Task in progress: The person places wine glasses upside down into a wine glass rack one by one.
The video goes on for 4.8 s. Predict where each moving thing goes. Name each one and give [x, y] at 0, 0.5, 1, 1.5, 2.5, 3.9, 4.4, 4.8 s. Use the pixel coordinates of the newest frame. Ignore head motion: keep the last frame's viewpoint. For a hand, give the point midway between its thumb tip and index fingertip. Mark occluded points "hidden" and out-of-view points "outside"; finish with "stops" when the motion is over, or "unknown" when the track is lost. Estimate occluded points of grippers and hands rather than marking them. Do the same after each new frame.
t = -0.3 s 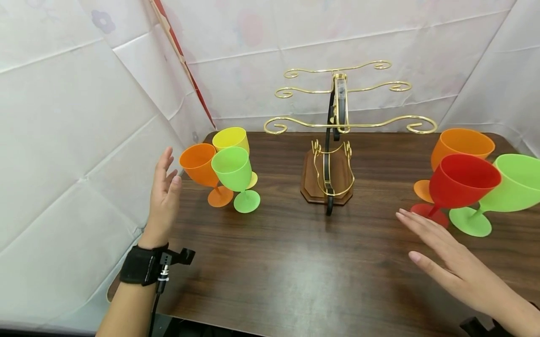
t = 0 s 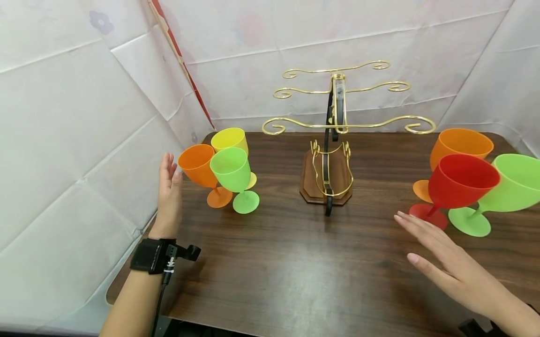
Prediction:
orange plastic wine glass: [203, 173] [204, 173] [203, 172] [193, 168] [204, 208] [333, 216] [360, 221] [360, 223]
left hand: [164, 160] [193, 173] [196, 173] [186, 169] [199, 215] [325, 216] [349, 225] [335, 224]
right hand: [397, 239] [395, 240] [395, 241] [395, 241] [396, 239] [369, 230] [354, 223] [357, 228]

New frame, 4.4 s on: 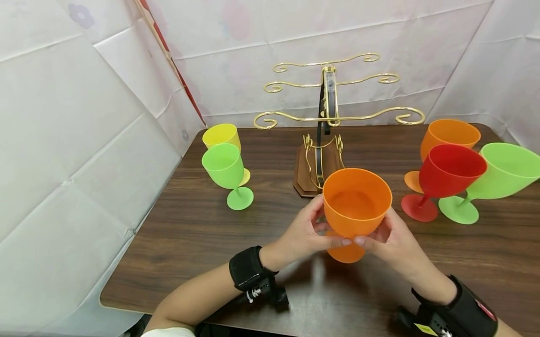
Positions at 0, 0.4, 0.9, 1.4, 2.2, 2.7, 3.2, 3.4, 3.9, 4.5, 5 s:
orange plastic wine glass: [354, 213] [353, 215] [360, 230] [354, 237] [352, 212] [348, 213] [339, 213] [332, 207] [293, 161] [280, 148] [268, 147]
left hand: [343, 217] [329, 218] [325, 221] [333, 237] [329, 227] [327, 226] [326, 228] [319, 221] [284, 176] [271, 161] [261, 161]
right hand: [348, 216] [351, 220] [355, 240] [347, 250] [348, 225] [342, 226] [334, 226] [340, 222] [357, 224] stops

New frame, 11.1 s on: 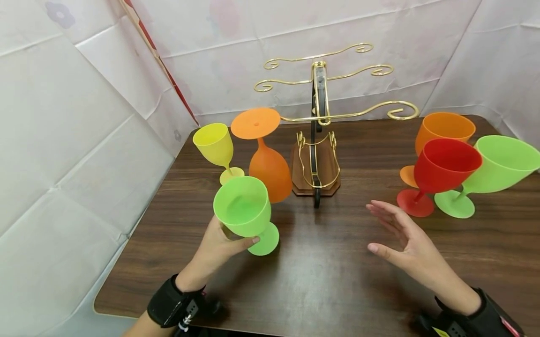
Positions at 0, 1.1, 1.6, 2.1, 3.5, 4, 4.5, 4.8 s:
green plastic wine glass: [246, 213] [326, 217] [338, 221] [339, 230] [326, 231] [333, 224] stops
left hand: [245, 219] [319, 220] [333, 224] [314, 221] [313, 234] [316, 233] stops
right hand: [365, 225] [347, 225] [337, 222] [337, 230] [348, 235] [332, 236] stops

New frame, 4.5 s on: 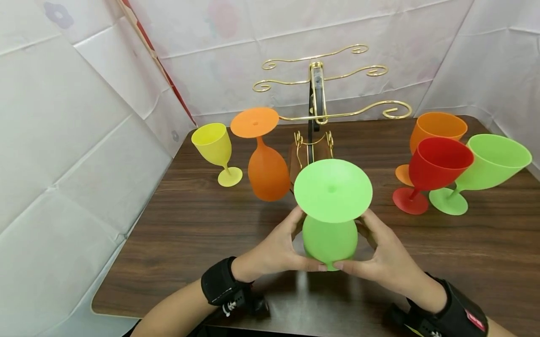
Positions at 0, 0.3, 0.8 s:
green plastic wine glass: [331, 220] [330, 222] [299, 207]
left hand: [318, 231] [318, 231] [291, 219]

